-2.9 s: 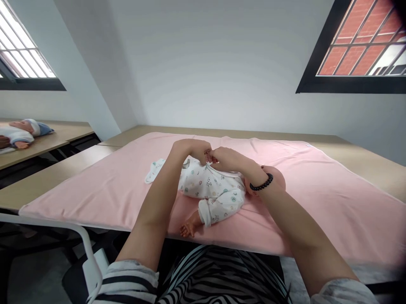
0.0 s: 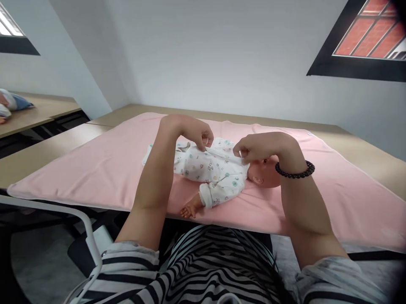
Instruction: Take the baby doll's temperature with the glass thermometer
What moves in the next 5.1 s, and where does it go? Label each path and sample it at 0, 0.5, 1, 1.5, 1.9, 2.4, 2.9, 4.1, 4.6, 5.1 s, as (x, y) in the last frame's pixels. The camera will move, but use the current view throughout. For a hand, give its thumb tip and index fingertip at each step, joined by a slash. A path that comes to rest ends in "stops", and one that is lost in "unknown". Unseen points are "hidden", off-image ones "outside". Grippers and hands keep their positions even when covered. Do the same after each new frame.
glass thermometer with blue tip: hidden hidden hidden (251, 150) (251, 150) (254, 142) (242, 144) hidden (241, 148) (231, 147)
left hand: (203, 153)/(205, 149) (199, 155)/(202, 152) (198, 161)/(203, 155) (201, 146)/(202, 135) (210, 148)/(209, 134) (214, 143)/(215, 135) (213, 146)/(212, 142) (212, 139)/(212, 140) stops
right hand: (249, 161)/(245, 161) (246, 163)/(242, 162) (241, 165)/(243, 164) (248, 140)/(248, 127) (262, 154)/(261, 150) (265, 147)/(265, 146) (255, 143)/(256, 145) unknown

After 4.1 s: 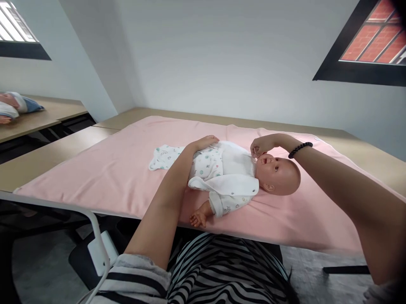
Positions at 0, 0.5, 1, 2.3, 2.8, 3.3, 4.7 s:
glass thermometer with blue tip: hidden (252, 153) (242, 152) hidden hidden hidden hidden

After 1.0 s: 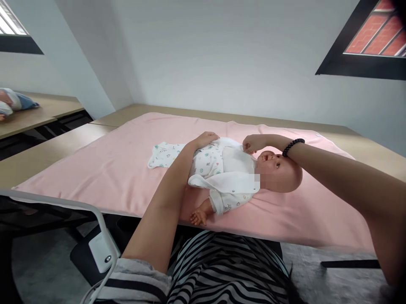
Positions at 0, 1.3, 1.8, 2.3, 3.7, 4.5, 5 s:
right hand: (254, 155)/(255, 150) (248, 149)/(243, 140) (256, 145)/(250, 148) unknown

